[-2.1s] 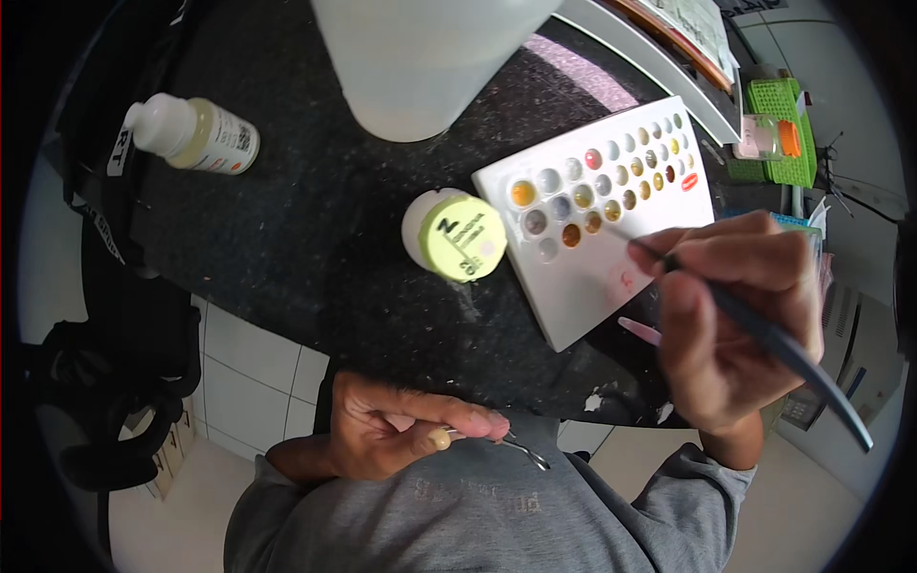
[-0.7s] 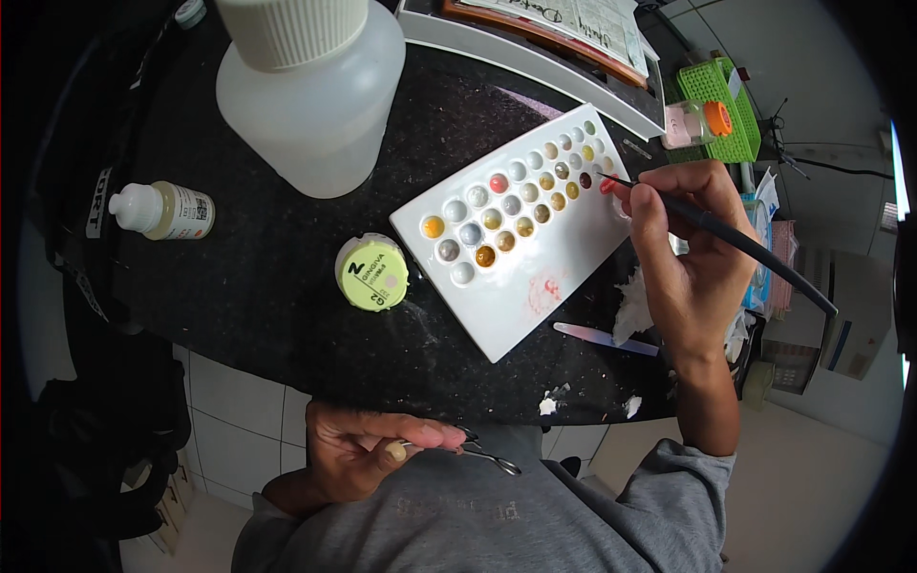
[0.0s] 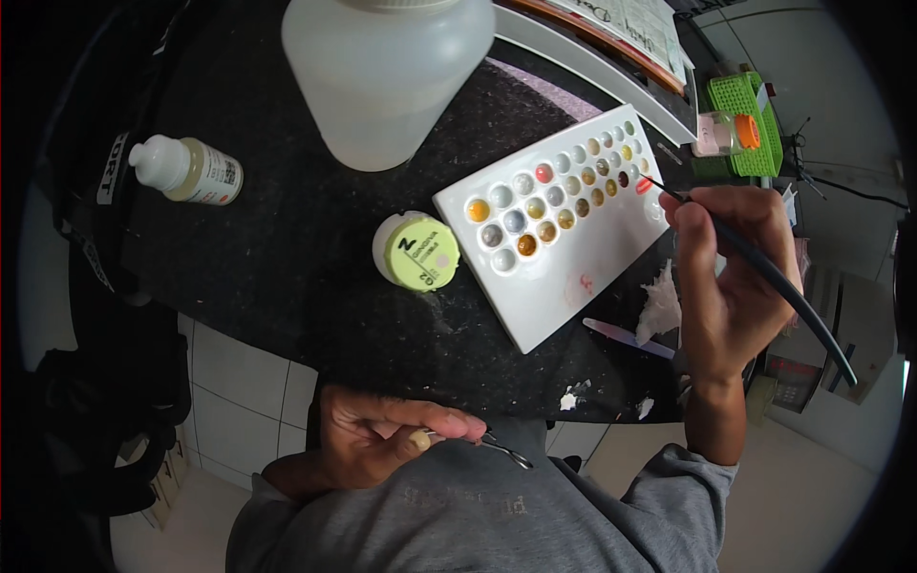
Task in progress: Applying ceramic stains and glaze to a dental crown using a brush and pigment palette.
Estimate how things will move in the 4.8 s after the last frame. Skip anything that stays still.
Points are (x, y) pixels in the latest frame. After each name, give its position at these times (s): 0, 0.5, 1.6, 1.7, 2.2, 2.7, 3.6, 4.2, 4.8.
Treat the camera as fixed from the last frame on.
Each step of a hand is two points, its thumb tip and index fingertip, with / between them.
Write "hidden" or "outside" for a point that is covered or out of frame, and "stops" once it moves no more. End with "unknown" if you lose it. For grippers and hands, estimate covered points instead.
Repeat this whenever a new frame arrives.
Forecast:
dark-handled fine brush: (757, 261) (684, 312) (656, 320) (656, 320) (649, 326) (647, 324) (633, 470) (624, 469) (622, 469)
dental crown clamped in metal forceps: (421, 440) (429, 436) (436, 434) (439, 434) (436, 438) (438, 437) (536, 404) stops
left hand: (423, 436)/(451, 420) (438, 434)/(462, 421) (437, 437)/(466, 425) (449, 436)/(470, 423) (445, 440)/(465, 427) (445, 439)/(465, 426) (546, 414)/(561, 412) stops
right hand: (688, 206)/(702, 202) (586, 260)/(604, 243) (571, 255)/(587, 237) (570, 254)/(585, 237) (570, 261)/(582, 244) (569, 259)/(584, 247) (598, 447)/(619, 436) (592, 449)/(614, 440) (591, 451)/(614, 440)

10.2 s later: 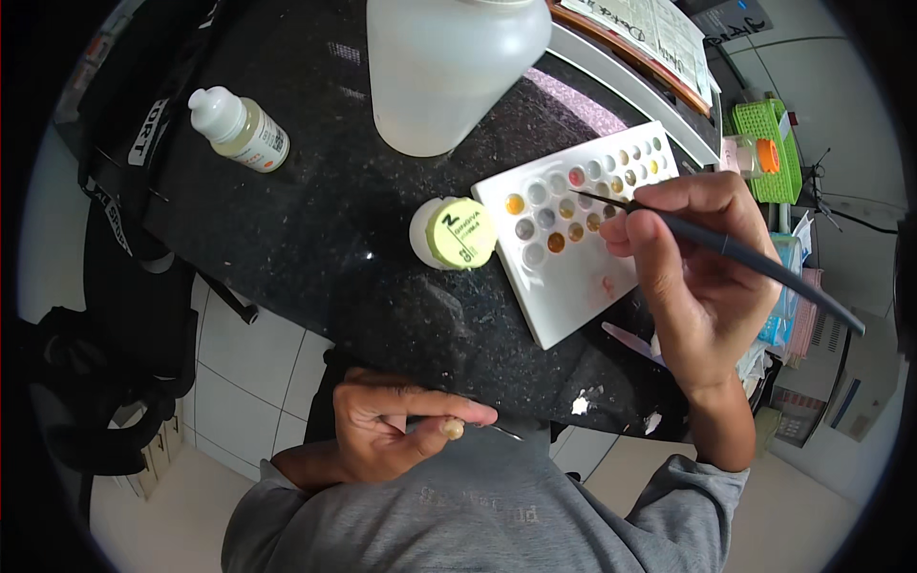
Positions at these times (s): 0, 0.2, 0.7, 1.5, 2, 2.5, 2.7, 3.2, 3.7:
dark-handled fine brush: (724, 246) (708, 249) (704, 249) (730, 287) (747, 317) (645, 478) (637, 471) (638, 477) (631, 472)
dental crown clamped in metal forceps: (453, 428) (457, 434) (457, 433) (458, 432) (466, 429) (551, 399) (548, 396) (557, 400) (562, 405)
left hand: (460, 420)/(477, 408) (456, 425)/(476, 411) (457, 424)/(473, 417) (459, 424)/(474, 416) (478, 423)/(487, 413) (532, 409)/(548, 393) (530, 407)/(546, 391) (532, 406)/(552, 393) (524, 408)/(549, 393)
right hand: (643, 218)/(649, 201) (622, 219)/(635, 197) (615, 221)/(627, 198) unknown

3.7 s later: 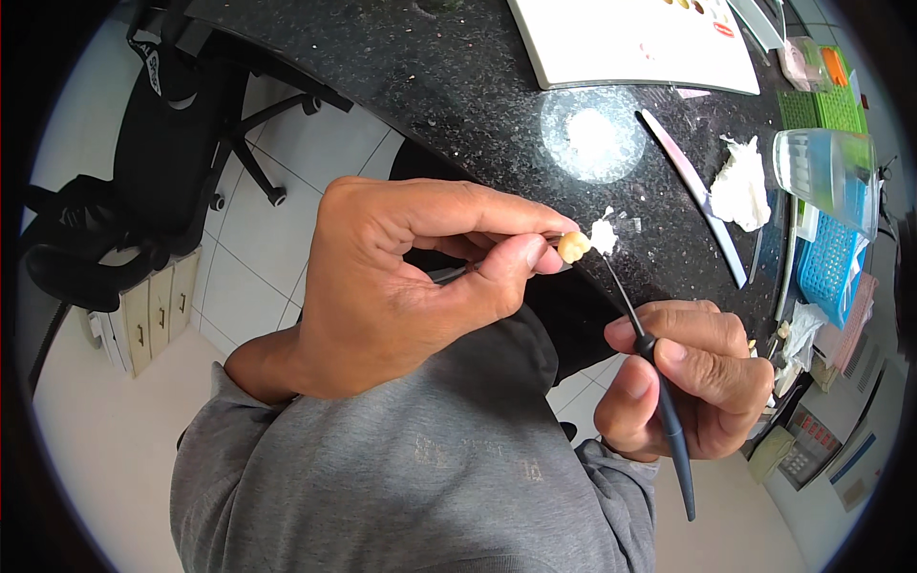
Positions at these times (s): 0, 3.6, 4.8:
dark-handled fine brush: (661, 387) (652, 380) (640, 391)
right hand: (604, 351)/(674, 345) (587, 335)/(659, 334) (576, 352)/(642, 346)

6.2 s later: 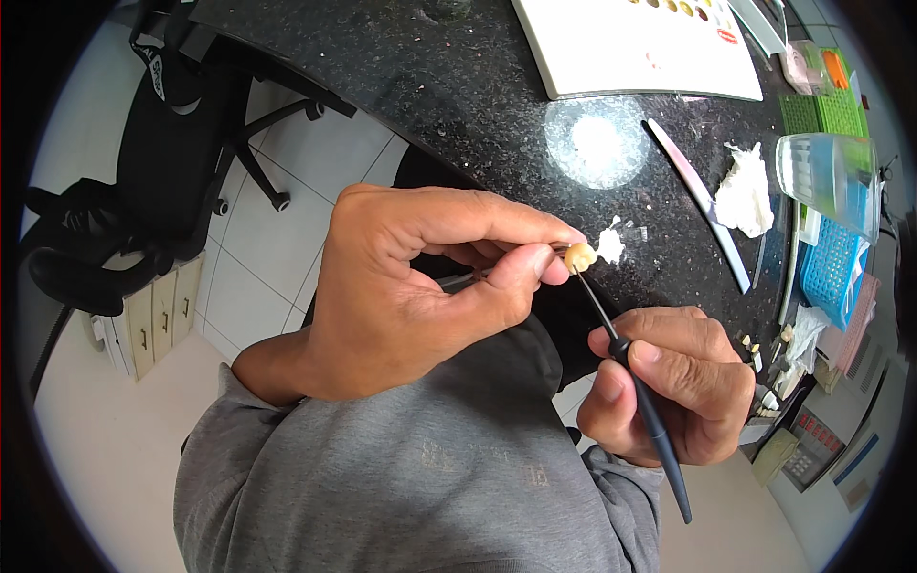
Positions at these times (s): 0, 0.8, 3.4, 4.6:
right hand: (576, 350)/(643, 341) (581, 345)/(650, 335) (606, 365)/(638, 343) (609, 379)/(650, 359)

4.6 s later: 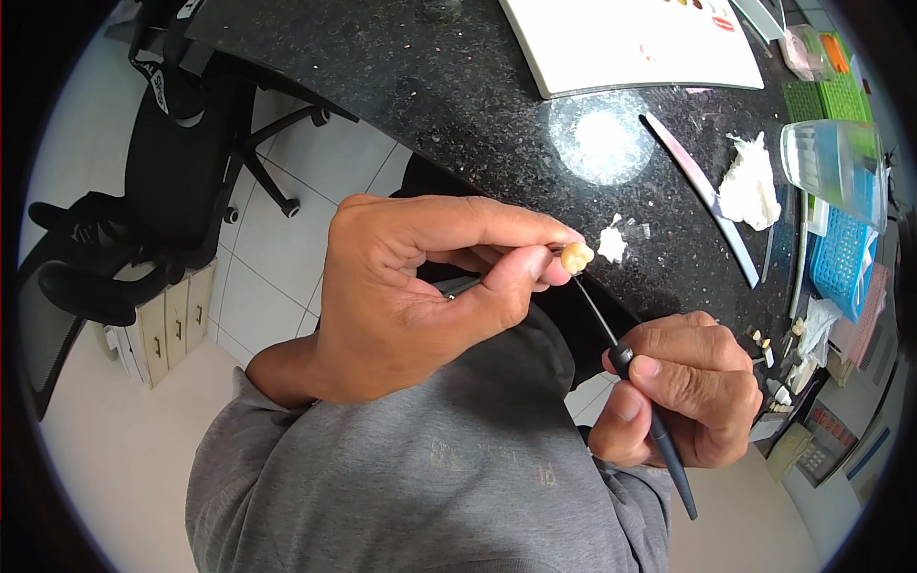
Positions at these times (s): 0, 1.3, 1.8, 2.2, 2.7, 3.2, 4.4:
dark-handled fine brush: (642, 395) (647, 395) (651, 392) (654, 394) (657, 391) (655, 393) (769, 347)
dental crown clamped in metal forceps: hidden (576, 260) (574, 260) (576, 261) (577, 260) (578, 263) (498, 219)
right hand: (611, 379)/(651, 360) (617, 380)/(651, 362) (602, 363)/(653, 357) (607, 362)/(657, 355) (606, 363)/(659, 352) (603, 364)/(654, 355) (753, 283)/(768, 266)

